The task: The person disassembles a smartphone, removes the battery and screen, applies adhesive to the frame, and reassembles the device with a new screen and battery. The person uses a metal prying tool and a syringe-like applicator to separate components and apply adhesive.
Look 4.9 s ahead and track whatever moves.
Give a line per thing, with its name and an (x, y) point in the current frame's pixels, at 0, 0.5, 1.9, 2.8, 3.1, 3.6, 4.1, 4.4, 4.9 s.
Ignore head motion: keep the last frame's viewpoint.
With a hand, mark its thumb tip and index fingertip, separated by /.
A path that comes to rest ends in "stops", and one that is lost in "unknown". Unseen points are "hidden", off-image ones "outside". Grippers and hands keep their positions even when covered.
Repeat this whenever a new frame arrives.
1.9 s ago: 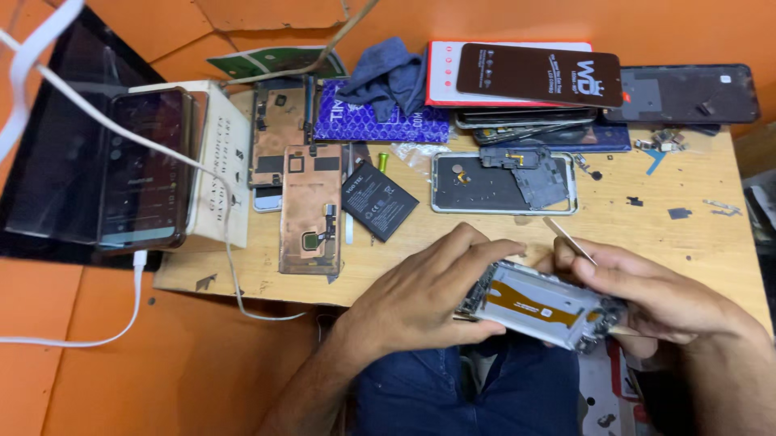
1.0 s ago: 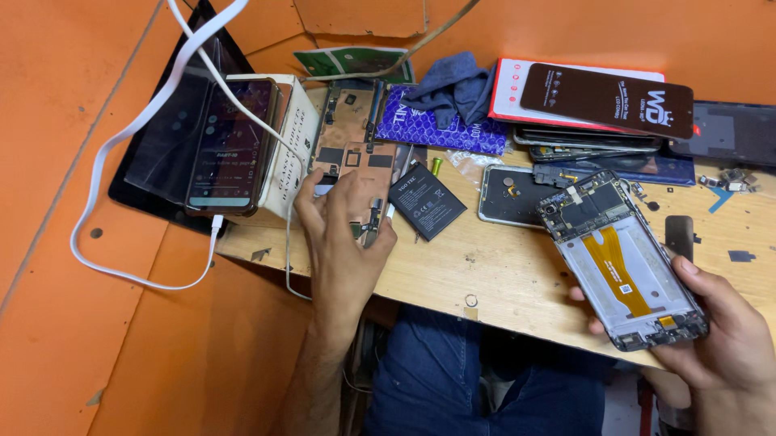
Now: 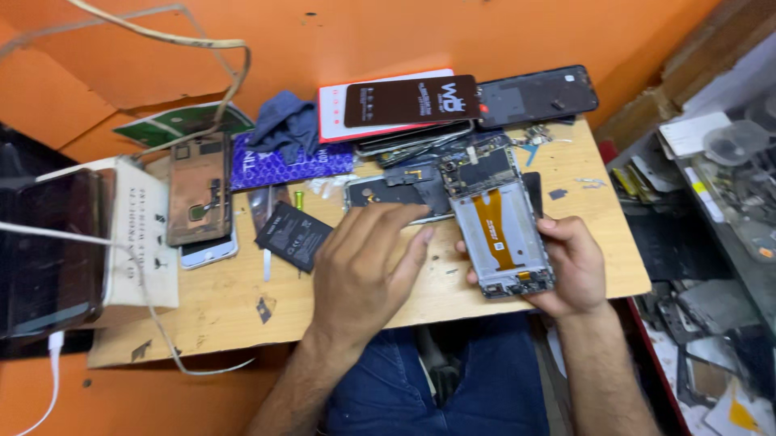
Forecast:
opened smartphone with orange flex cable: (495, 218) (526, 207) (569, 191) (564, 192) (566, 193) (563, 190) (568, 190) (567, 202) (452, 211)
flat metal prying tool: (532, 197) (555, 183) (607, 172) (603, 172) (603, 173) (604, 172) (607, 174) (621, 194) hidden
left hand: (425, 234)/(416, 206) (515, 202)/(522, 177) (563, 265)/(567, 250) (561, 268)/(568, 254) (561, 272)/(563, 261) (562, 266)/(556, 270) (567, 257)/(566, 237) (533, 229)/(521, 211) (394, 138)/(506, 167)
right hand: (546, 216)/(479, 209) (570, 200)/(506, 203) (614, 190)/(559, 168) (608, 191)/(560, 172) (610, 190)/(560, 171) (609, 193)/(563, 174) (608, 194)/(561, 174) (595, 224)/(565, 199) (449, 266)/(494, 238)

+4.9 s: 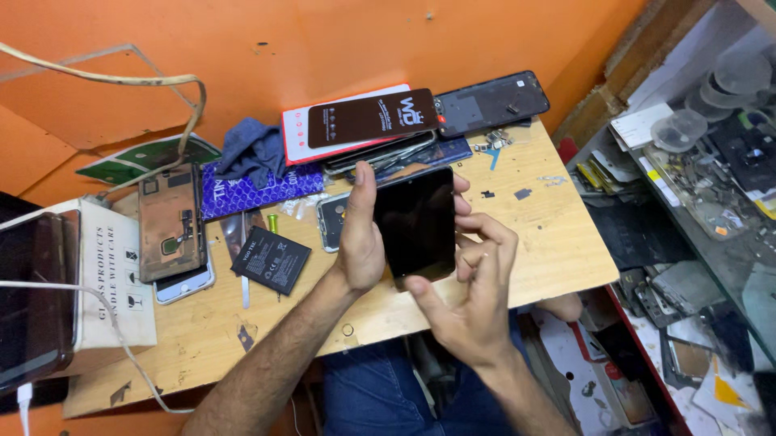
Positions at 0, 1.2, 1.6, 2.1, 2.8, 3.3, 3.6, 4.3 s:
opened smartphone with orange flex cable: (416, 225) (406, 227) (407, 231) (393, 226) (424, 246) (426, 256) (424, 258) (424, 263)
flat metal prying tool: hidden (507, 191) (488, 148) (492, 153) (575, 218) (578, 290) (608, 294) hidden
left hand: (352, 161)/(460, 179) (381, 181)/(452, 208) (384, 189)/(455, 208) (416, 242)/(367, 210) (454, 249)/(414, 212) (470, 257)/(420, 227) (456, 257)/(415, 233) (451, 258)/(413, 235)
right hand: (419, 278)/(459, 246) (442, 200)/(446, 174) (437, 189)/(441, 165) (439, 199)/(443, 170) (499, 223)/(525, 211) (487, 264)/(511, 260) (509, 259)/(538, 252) (520, 275)/(518, 255)

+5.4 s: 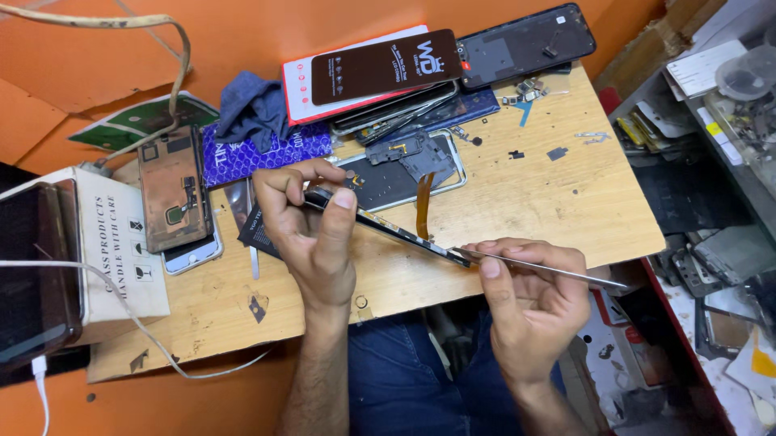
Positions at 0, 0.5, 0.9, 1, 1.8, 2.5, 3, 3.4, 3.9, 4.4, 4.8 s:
opened smartphone with orange flex cable: (388, 228) (383, 228) (380, 232) (380, 230) (377, 228) (397, 230) (474, 248) (544, 243) (545, 246) (529, 239) (531, 237)
flat metal prying tool: (546, 268) (544, 313) (503, 340) (501, 337) (472, 332) (538, 314) (669, 294) (762, 321) (758, 332) (699, 343) (720, 288)
left hand: (345, 194)/(306, 197) (333, 197)/(301, 201) (330, 199)/(302, 206) (330, 198)/(303, 210) (330, 199)/(301, 212) (371, 222)/(324, 210) (524, 248)/(456, 224) (582, 248)/(530, 225) (610, 254)/(517, 200) (630, 266)/(495, 198) (621, 264)/(489, 212)
right hand: (489, 260)/(516, 249) (487, 279)/(516, 277) (461, 298)/(488, 303) (461, 298)/(489, 305) (448, 296)/(459, 294) (494, 273)/(527, 282) (624, 285)/(654, 285) (766, 312)/(736, 298) (688, 316)/(738, 292) (601, 278)/(641, 286) (618, 241)/(662, 250)

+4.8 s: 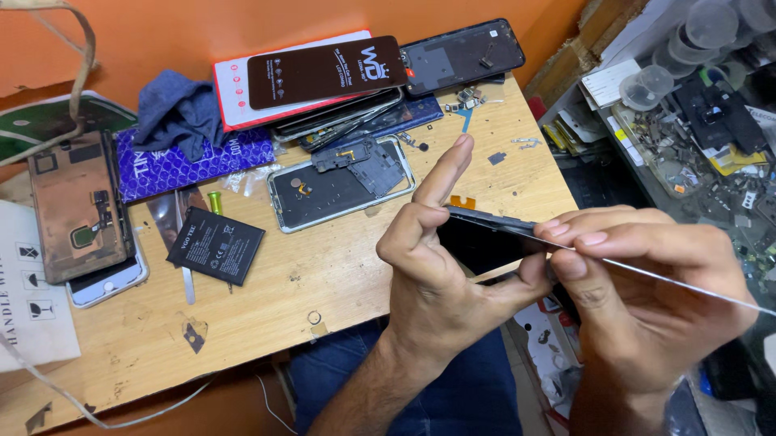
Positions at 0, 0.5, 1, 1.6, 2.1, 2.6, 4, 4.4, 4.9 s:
opened smartphone with orange flex cable: (487, 239) (484, 246) (484, 247) (481, 248) (485, 247) (488, 247) (494, 221) (489, 216) (487, 216)
flat metal prying tool: (649, 275) (621, 218) (620, 219) (611, 222) (616, 214) (615, 199) (521, 322) (513, 323) (535, 306)
left hand: (565, 259)/(448, 216) (550, 259)/(444, 226) (546, 258)/(440, 229) (542, 258)/(439, 231) (543, 259)/(440, 235) (542, 272)/(442, 225) (541, 245)/(450, 206) (538, 238)/(449, 201) (545, 242)/(449, 197)
right hand: (563, 238)/(600, 244) (557, 225)/(569, 211) (553, 227)/(574, 223) (552, 231)/(575, 222) (549, 226)/(568, 213) (543, 230)/(562, 210) (477, 292)/(492, 257) (482, 273)/(493, 255) (483, 270)/(484, 225)

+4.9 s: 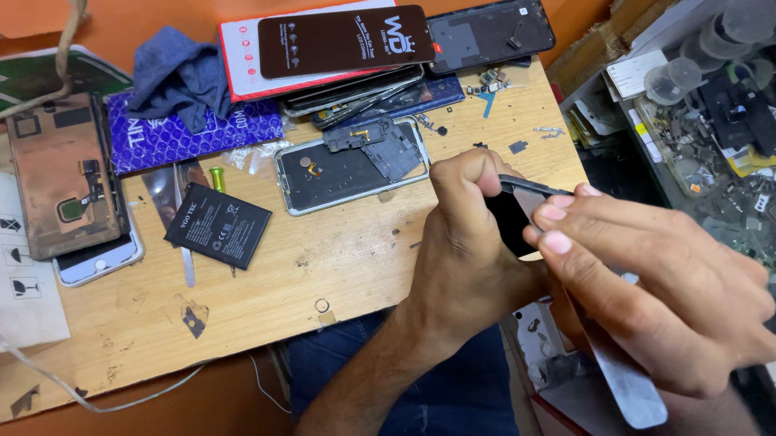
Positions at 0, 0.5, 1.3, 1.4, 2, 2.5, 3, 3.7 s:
opened smartphone with orange flex cable: (521, 211) (527, 209) (525, 209) (521, 207) (521, 212) (533, 221) (520, 227) (490, 234)
flat metal prying tool: (590, 315) (633, 287) (650, 238) (630, 297) (654, 258) (643, 86) (602, 124) (463, 193)
left hand: (580, 241)/(483, 189) (592, 241)/(491, 185) (592, 246)/(489, 188) (592, 248)/(489, 190) (591, 244)/(485, 188) (580, 241)/(484, 200) (573, 245)/(487, 190) (452, 249)/(412, 209)
right hand: (528, 271)/(538, 224) (533, 225)/(523, 197) (567, 208)/(583, 196) (538, 210)/(570, 202) (542, 201)/(554, 196) (514, 168)/(528, 153) (516, 195)/(527, 153) (487, 248)/(500, 205)

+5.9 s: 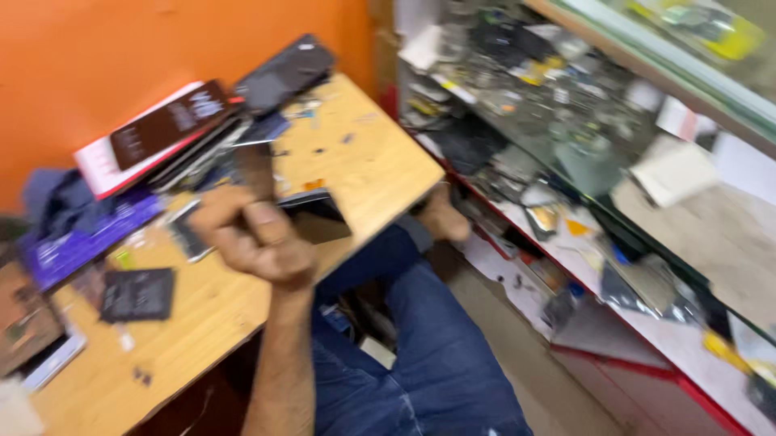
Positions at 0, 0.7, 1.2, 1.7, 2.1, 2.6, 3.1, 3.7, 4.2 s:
opened smartphone with orange flex cable: (303, 218) (310, 188) (301, 188) (300, 191) (300, 190) (298, 192) (300, 189) (301, 202) (302, 200)
flat metal prying tool: (257, 172) (348, 135) (338, 124) (334, 127) (331, 126) (326, 120) (328, 100) (275, 144) (283, 140)
needle-tip applicator bottle with green cap: hidden (452, 171) (433, 150) (415, 150) (405, 154) (396, 160) (436, 141) (618, 137) (632, 153)
left hand: (240, 203)/(231, 198) (301, 181)/(282, 181) (313, 172)/(280, 173) (318, 173)/(282, 171) (319, 173)/(284, 171) (313, 172)/(280, 172) (310, 171)/(279, 173) (278, 191)/(249, 203) (282, 193)/(256, 201)

